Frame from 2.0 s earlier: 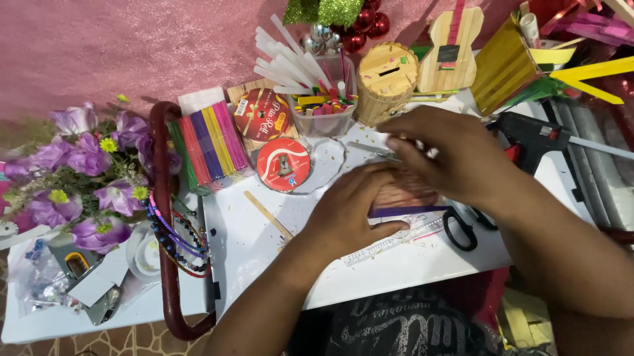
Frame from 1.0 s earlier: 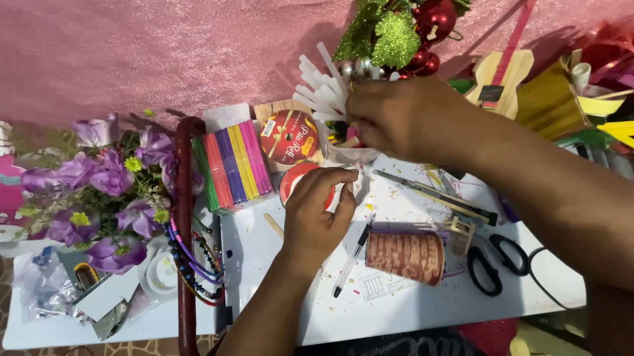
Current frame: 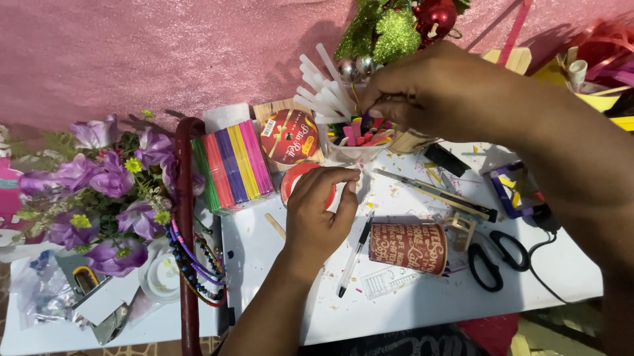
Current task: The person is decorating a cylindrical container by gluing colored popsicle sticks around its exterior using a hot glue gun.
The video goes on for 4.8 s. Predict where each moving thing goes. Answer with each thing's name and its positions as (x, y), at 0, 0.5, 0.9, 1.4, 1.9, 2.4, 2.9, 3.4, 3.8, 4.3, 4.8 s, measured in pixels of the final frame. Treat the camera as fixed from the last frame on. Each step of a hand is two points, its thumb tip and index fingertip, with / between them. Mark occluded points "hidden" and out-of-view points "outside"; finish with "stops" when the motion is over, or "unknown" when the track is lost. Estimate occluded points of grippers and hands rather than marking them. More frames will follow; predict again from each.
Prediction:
black hot glue gun: (586, 196) (586, 196) (586, 196) (573, 187) (621, 194) (569, 235) (505, 204) (495, 204) stops
purple popsicle stick: (366, 123) (399, 166) (377, 207) (392, 211) (396, 213) (418, 213) (416, 205) stops
left hand: (349, 185)/(356, 177) (370, 203)/(376, 188) (376, 211)/(385, 210) (393, 215)/(401, 212) (397, 216)/(405, 213) (412, 230)/(419, 217) (408, 219)/(416, 213) stops
right hand: (378, 112)/(364, 109) (479, 175)/(487, 165) (518, 238)/(518, 231) (549, 201)/(573, 204) (601, 209)/(617, 193) (541, 248)/(527, 225) (487, 211)/(474, 221) (485, 212)/(471, 222) stops

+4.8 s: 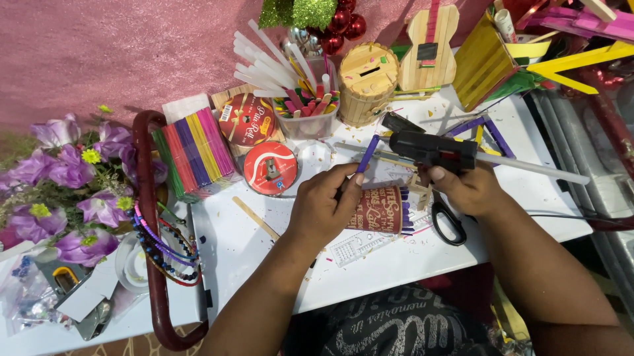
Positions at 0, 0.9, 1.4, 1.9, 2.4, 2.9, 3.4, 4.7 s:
black hot glue gun: (437, 152) (430, 158) (432, 157) (429, 158) (435, 155) (434, 155) (456, 145) (513, 131)
right hand: (430, 164)/(420, 178) (427, 168)/(417, 177) (429, 168)/(420, 173) (427, 168)/(419, 172) (433, 167)/(423, 175) (432, 169)/(423, 172) (447, 162)/(438, 167) (501, 151)/(519, 166)

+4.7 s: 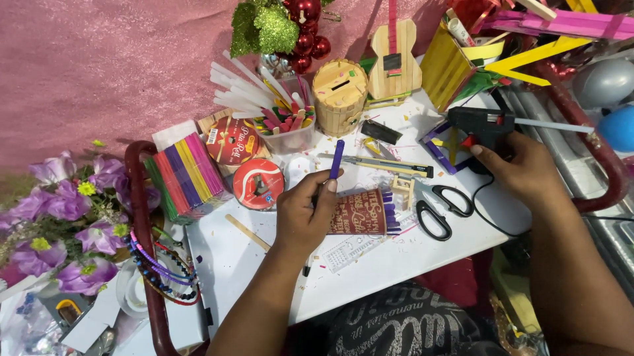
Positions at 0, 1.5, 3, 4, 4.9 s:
paper cup partly covered with purple sticks: (361, 214) (357, 209) (336, 177) (385, 243) (471, 295)
purple popsicle stick: (335, 170) (373, 155) (348, 184) (368, 159) (365, 133)
left hand: (332, 184)/(339, 172) (335, 233)/(339, 189) (336, 199)/(307, 154) (368, 300)/(375, 202) (436, 293)/(455, 294)
right hand: (474, 146)/(493, 159) (376, 159)/(370, 154) (370, 184)/(361, 179) (377, 167)/(375, 153) (374, 148)/(373, 136)

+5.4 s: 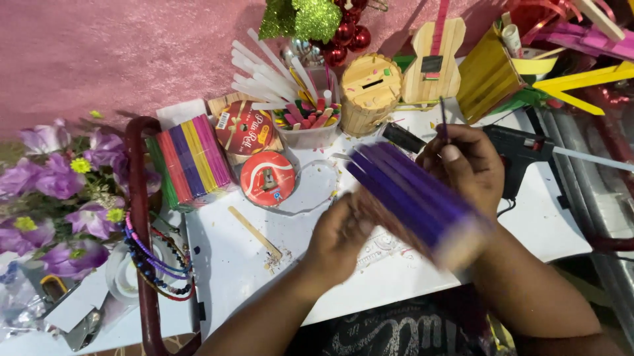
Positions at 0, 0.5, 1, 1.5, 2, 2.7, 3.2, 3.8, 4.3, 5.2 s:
paper cup partly covered with purple sticks: (414, 205) (422, 180) (389, 194) (374, 190) (373, 192) (370, 194) (370, 194) (373, 194) (371, 197) (375, 231)
purple popsicle stick: (445, 129) (461, 128) (413, 171) (386, 200) (382, 201) (377, 203) (376, 205) (377, 207) (374, 207) hidden
left hand: (371, 225)/(373, 221) (390, 211)/(371, 188) (396, 227)/(366, 168) (372, 212)/(335, 162) (376, 216)/(338, 169) (362, 213)/(337, 174) (360, 217)/(335, 185) (365, 225)/(348, 195) (351, 226)/(332, 191) (381, 276)/(366, 201)
right hand: (446, 151)/(442, 134) (460, 149)/(457, 137) (419, 179)/(420, 163) (410, 206)/(395, 202) (402, 200)/(393, 202) (397, 199)/(387, 205) (396, 200)/(386, 207) (400, 207)/(387, 206) (388, 233)/(385, 208) (391, 257)/(384, 197)

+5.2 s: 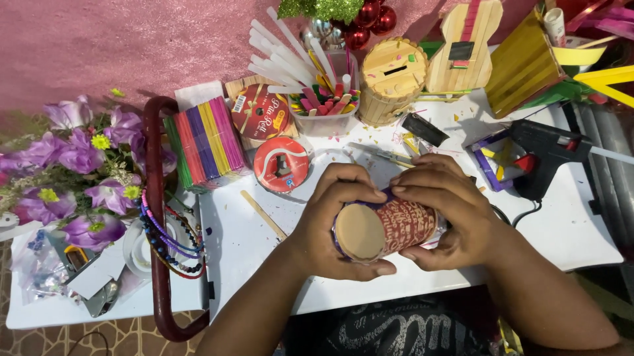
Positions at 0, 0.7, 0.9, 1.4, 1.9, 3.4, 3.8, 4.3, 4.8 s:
paper cup partly covered with purple sticks: (386, 226) (396, 231) (395, 232) (398, 226) (388, 212) (396, 194) (397, 191) (396, 206) (397, 207)
left hand: (389, 274)/(378, 195) (395, 291)/(385, 195) (397, 292)/(385, 197) (396, 276)/(384, 190) (374, 241)/(361, 171) (383, 230)/(391, 220) (388, 244)/(393, 241) (389, 235)/(406, 222) (316, 165)/(300, 166)
right hand: (402, 254)/(398, 192) (413, 263)/(390, 196) (413, 262)/(389, 198) (416, 257)/(392, 193) (422, 237)/(400, 179) (405, 247)/(395, 194) (398, 232)/(398, 209) (419, 251)/(414, 226) (394, 230)/(399, 177)

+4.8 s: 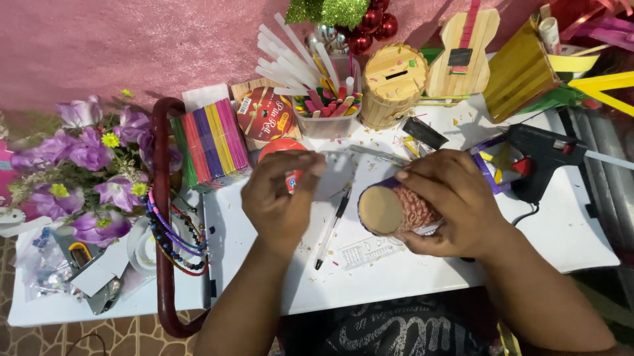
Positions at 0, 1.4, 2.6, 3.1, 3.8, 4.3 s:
purple popsicle stick: hidden hidden hidden hidden (346, 79) (437, 189)
clear plastic tub of craft sticks and glue sticks: (326, 106) (319, 108) (324, 107) (339, 121) (338, 102) (335, 104)
left hand: (320, 164)/(306, 164) (303, 134)/(311, 116) (316, 143)/(326, 128) (332, 174)/(328, 167) (326, 141)/(324, 109) (410, 190)/(406, 181)
right hand: (395, 229)/(401, 176) (335, 79)/(340, 79) (353, 108)/(347, 103) (382, 116)/(354, 103) (384, 69)/(372, 56) (468, 203)/(459, 192)

